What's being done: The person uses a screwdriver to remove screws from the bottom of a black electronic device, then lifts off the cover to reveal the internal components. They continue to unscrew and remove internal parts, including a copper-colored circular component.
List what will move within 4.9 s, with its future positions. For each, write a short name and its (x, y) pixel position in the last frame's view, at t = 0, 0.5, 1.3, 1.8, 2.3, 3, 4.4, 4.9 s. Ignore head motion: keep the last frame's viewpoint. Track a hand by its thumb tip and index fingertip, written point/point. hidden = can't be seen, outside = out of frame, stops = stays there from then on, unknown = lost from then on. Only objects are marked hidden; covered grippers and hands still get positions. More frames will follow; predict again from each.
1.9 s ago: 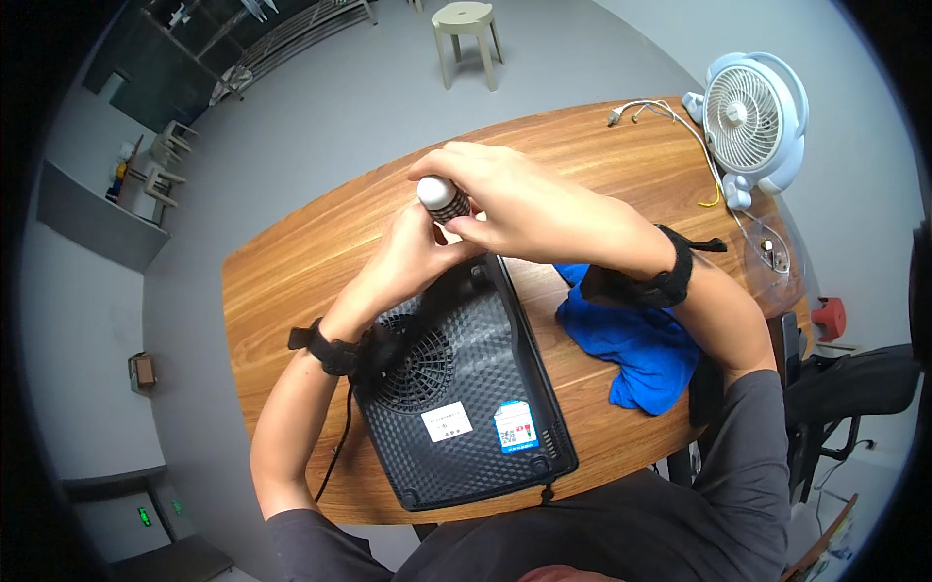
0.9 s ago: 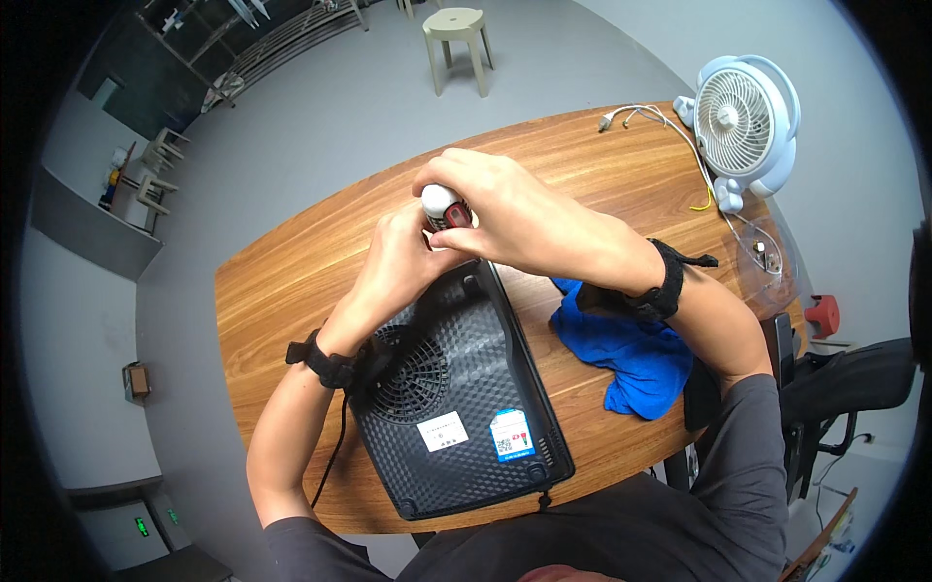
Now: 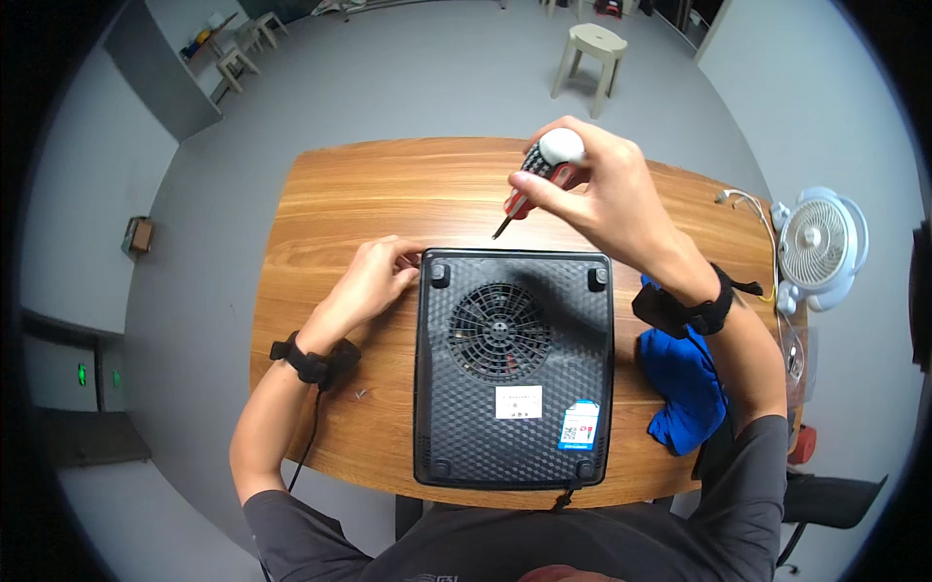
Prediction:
stars-and-stripes screwdriver: (536, 178) (433, 191) (411, 221) (419, 206) (422, 214) (412, 222) (417, 220) (420, 222)
small silver screw: (495, 237) (428, 254) (384, 335) (361, 381) stops
left hand: (414, 270)/(424, 247) (427, 264)/(430, 240) (366, 377)/(363, 372) (383, 304)/(385, 293) (423, 249)/(434, 235) (423, 251)/(431, 236) (437, 248)/(432, 219) (436, 250)/(435, 217)
right hand: (516, 179)/(542, 170) (411, 196)/(446, 176) (388, 229)/(419, 210) (400, 219)/(421, 190) (400, 230)/(425, 193) (407, 241)/(402, 197) (417, 239)/(416, 192) (422, 243)/(422, 196)

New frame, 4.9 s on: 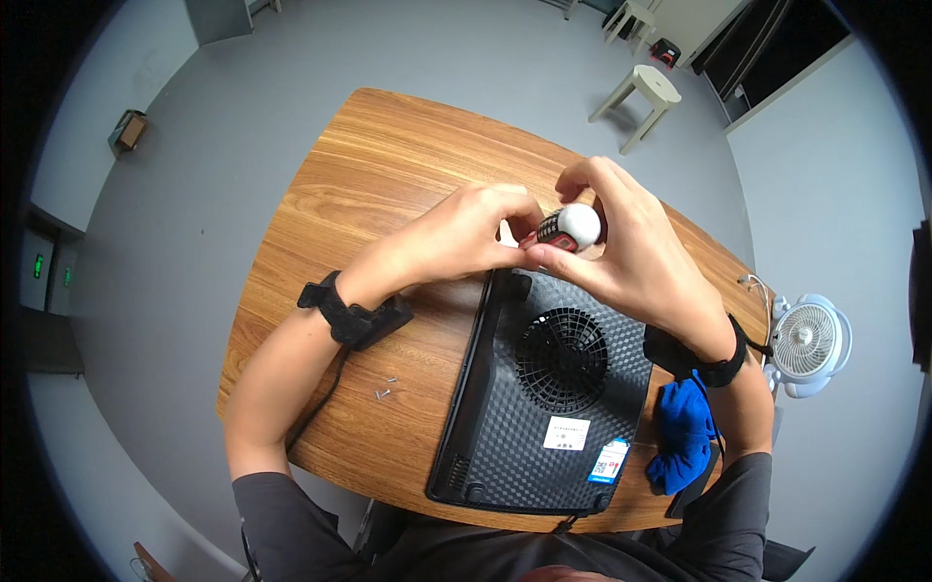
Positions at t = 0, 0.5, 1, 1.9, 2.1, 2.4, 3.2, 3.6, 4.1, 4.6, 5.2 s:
stars-and-stripes screwdriver: (556, 233) (559, 232) (550, 226) (564, 226) (562, 229) (558, 232) (551, 237) (553, 236) (562, 227) (567, 232) (632, 253)
left hand: (532, 259)/(539, 224) (547, 262)/(537, 235) (532, 256)/(537, 221) (532, 256)/(543, 232) (495, 233)/(526, 223) (481, 236)/(508, 230) (502, 245)/(506, 244) (506, 248)/(505, 241) (502, 232)/(510, 243) (493, 235)/(504, 241) (544, 263)/(542, 248)
right hand: (549, 256)/(571, 207) (553, 248)/(571, 201) (546, 254)/(564, 207) (553, 245)/(574, 206) (551, 245)/(572, 207) (543, 251)/(568, 210) (537, 260)/(567, 221) (541, 257)/(574, 228) (549, 245)/(583, 213) (557, 242)/(591, 219) (654, 256)/(664, 240)

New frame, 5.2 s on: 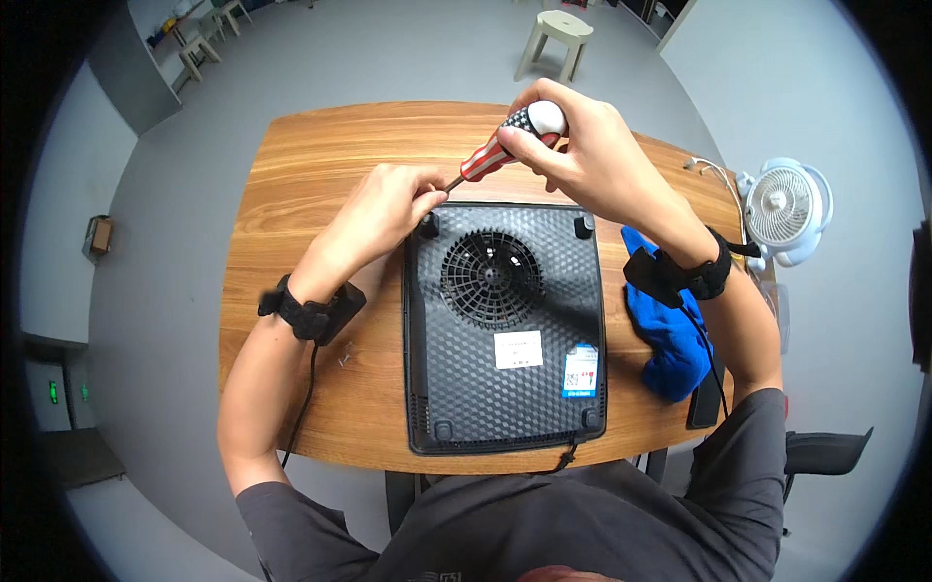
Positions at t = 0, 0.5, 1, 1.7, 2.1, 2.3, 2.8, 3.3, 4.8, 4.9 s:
stars-and-stripes screwdriver: (498, 150) (585, 234) (607, 260) (608, 277) stops
black induction cooker with vented bottom cover: (504, 324) (506, 325) (502, 311) (504, 303) (495, 299) stops
left hand: (442, 197)/(440, 186) (495, 208)/(486, 181) (435, 274)/(414, 235) (447, 212)/(421, 187) (435, 212)/(420, 191) (431, 211)/(419, 188) (427, 211)/(416, 194) (420, 209)/(411, 195) stops
right hand: (504, 138)/(524, 127) (584, 249)/(600, 235) (602, 268)/(622, 258) (603, 265)/(619, 269) (561, 220)/(581, 211) (555, 212)/(571, 196) (556, 209)/(572, 194) (561, 212)/(576, 196) (549, 206)/(573, 209) (550, 205)/(575, 210)

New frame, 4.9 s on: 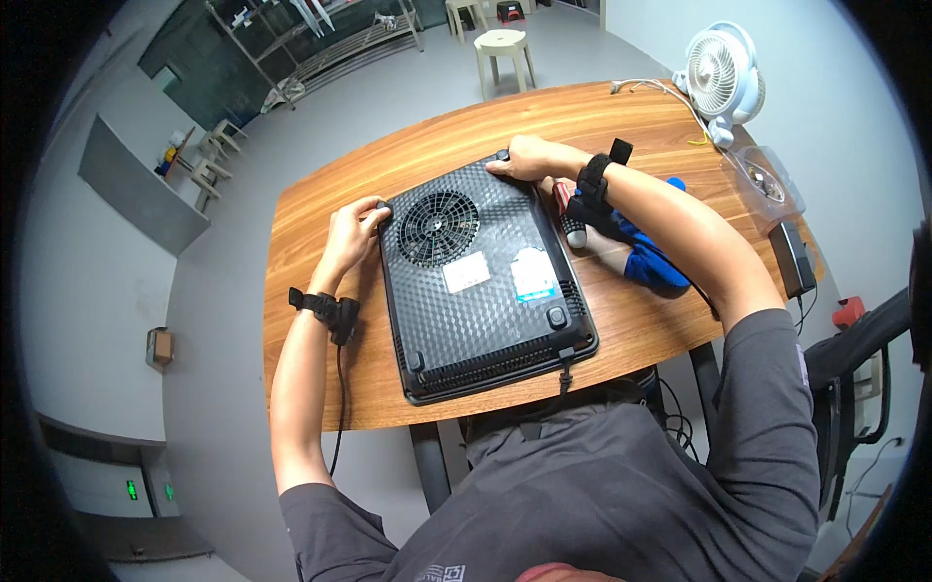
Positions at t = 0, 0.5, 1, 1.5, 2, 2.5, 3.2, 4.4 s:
stars-and-stripes screwdriver: (566, 211) (566, 211) (566, 211) (567, 212) (540, 129) (366, 125) (347, 149) (338, 155)
black induction cooker with vented bottom cover: (479, 272) (481, 276) (482, 279) (481, 278) (476, 273) (462, 261) (450, 252) (449, 256)
left hand: (384, 210)/(383, 203) (389, 211)/(387, 202) (392, 215)/(390, 206) (402, 223)/(392, 209) (402, 226)/(396, 209) (399, 233)/(393, 216) (397, 240)/(394, 211) (397, 241)/(396, 222)
right hand: (485, 169)/(517, 168) (489, 173)/(525, 173) (503, 172)/(534, 156) (560, 215)/(588, 206) (539, 136)/(551, 135) (369, 140)/(372, 118) (353, 168)/(353, 145) (345, 170)/(350, 149)

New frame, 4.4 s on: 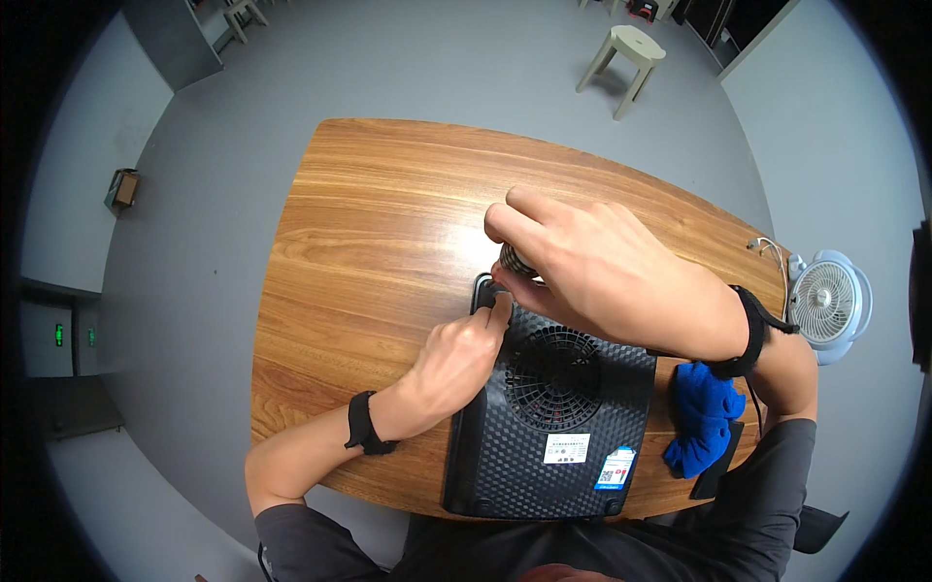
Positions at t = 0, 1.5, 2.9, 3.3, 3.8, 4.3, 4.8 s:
stars-and-stripes screwdriver: (513, 262) (502, 262) (689, 355) (669, 397) (666, 421) stops
left hand: (489, 333)/(497, 305) (494, 341)/(497, 309) (486, 332)/(493, 303) (490, 318)/(497, 296) (502, 312)/(510, 288) (498, 316)/(509, 290) (500, 313)/(481, 251)
right hand: (503, 277)/(525, 239) (490, 263)/(508, 224) (684, 334)/(701, 337) (652, 384)/(673, 366) (657, 357)/(675, 344) (513, 277)/(522, 270) (519, 287)/(520, 270)

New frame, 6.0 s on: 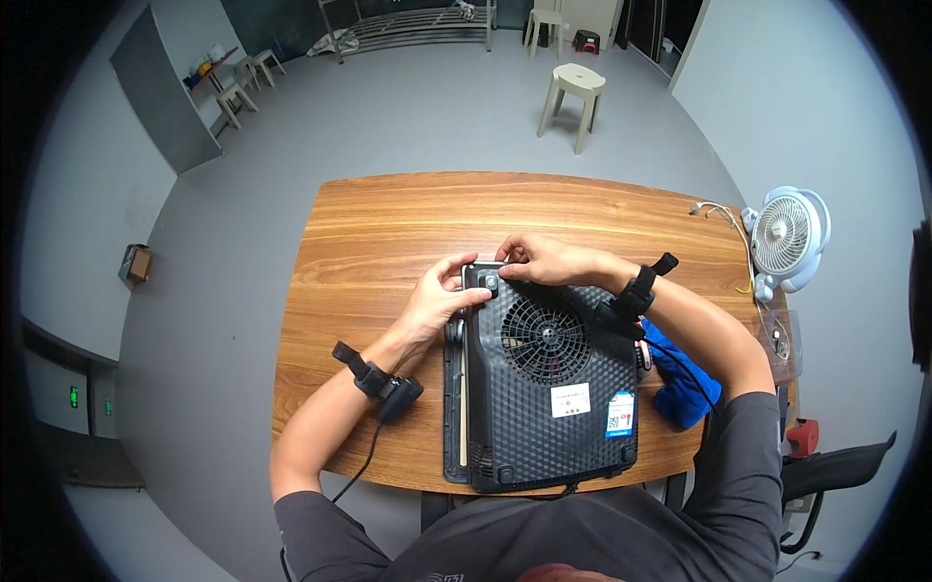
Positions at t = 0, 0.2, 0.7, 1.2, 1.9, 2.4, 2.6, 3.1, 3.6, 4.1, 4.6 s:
small silver screw: hidden hidden hidden hidden hidden hidden hidden hidden (423, 312) (405, 370) hidden
left hand: (489, 293)/(476, 256) (489, 294)/(477, 257) (481, 285)/(479, 260) (474, 280)/(477, 263) (470, 263)/(468, 276) (471, 269)/(468, 279) (471, 268)/(467, 275) (464, 272)/(468, 270) (420, 307)/(414, 305) (396, 369)/(394, 363) (412, 353)/(408, 344)
right hand: (500, 273)/(501, 264) (500, 273)/(501, 264) (499, 273)/(500, 264) (499, 273)/(502, 263) (496, 276)/(500, 265) (495, 277)/(499, 267) (496, 276)/(501, 267) (498, 277)/(500, 268) (498, 277)/(500, 273) (496, 280)/(501, 274) (540, 250)/(537, 244)

